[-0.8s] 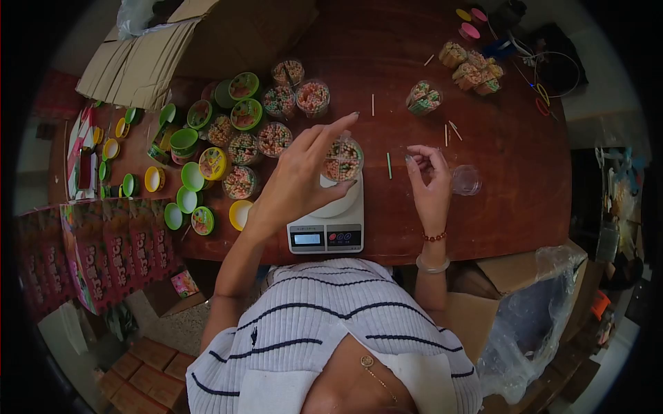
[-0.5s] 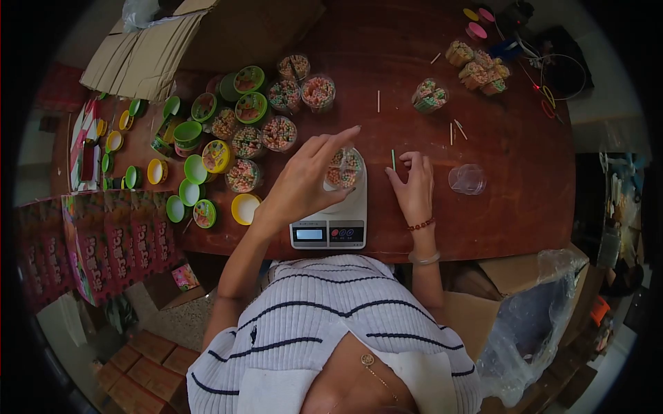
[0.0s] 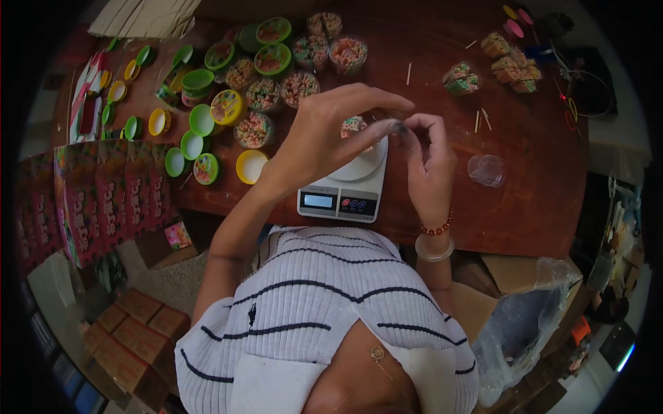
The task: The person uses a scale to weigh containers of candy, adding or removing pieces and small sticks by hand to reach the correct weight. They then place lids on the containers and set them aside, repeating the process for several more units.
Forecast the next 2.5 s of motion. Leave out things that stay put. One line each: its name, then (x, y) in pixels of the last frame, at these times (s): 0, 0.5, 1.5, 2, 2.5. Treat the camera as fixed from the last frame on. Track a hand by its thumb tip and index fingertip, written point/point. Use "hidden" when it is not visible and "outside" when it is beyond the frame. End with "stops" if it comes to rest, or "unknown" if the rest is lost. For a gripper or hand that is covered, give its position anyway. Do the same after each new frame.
clear cup of multicolored candy sticks: (354, 128) (354, 128) (236, 166) (232, 185) (229, 181)
clear cup of green and orange candy sticks: (461, 80) (461, 80) (461, 80) (363, 134) (349, 136)
green candy stick: (437, 132) (437, 132) (437, 132) (437, 132) (429, 145)
left hand: (388, 128)/(406, 98) (359, 111)/(367, 95) (247, 184)/(242, 139) (238, 205)/(236, 164) (242, 139)/(254, 101)
right hand: (406, 130)/(409, 124) (405, 130)/(402, 124) (447, 98)/(483, 88) (351, 157)/(368, 107) (431, 149)/(435, 142)

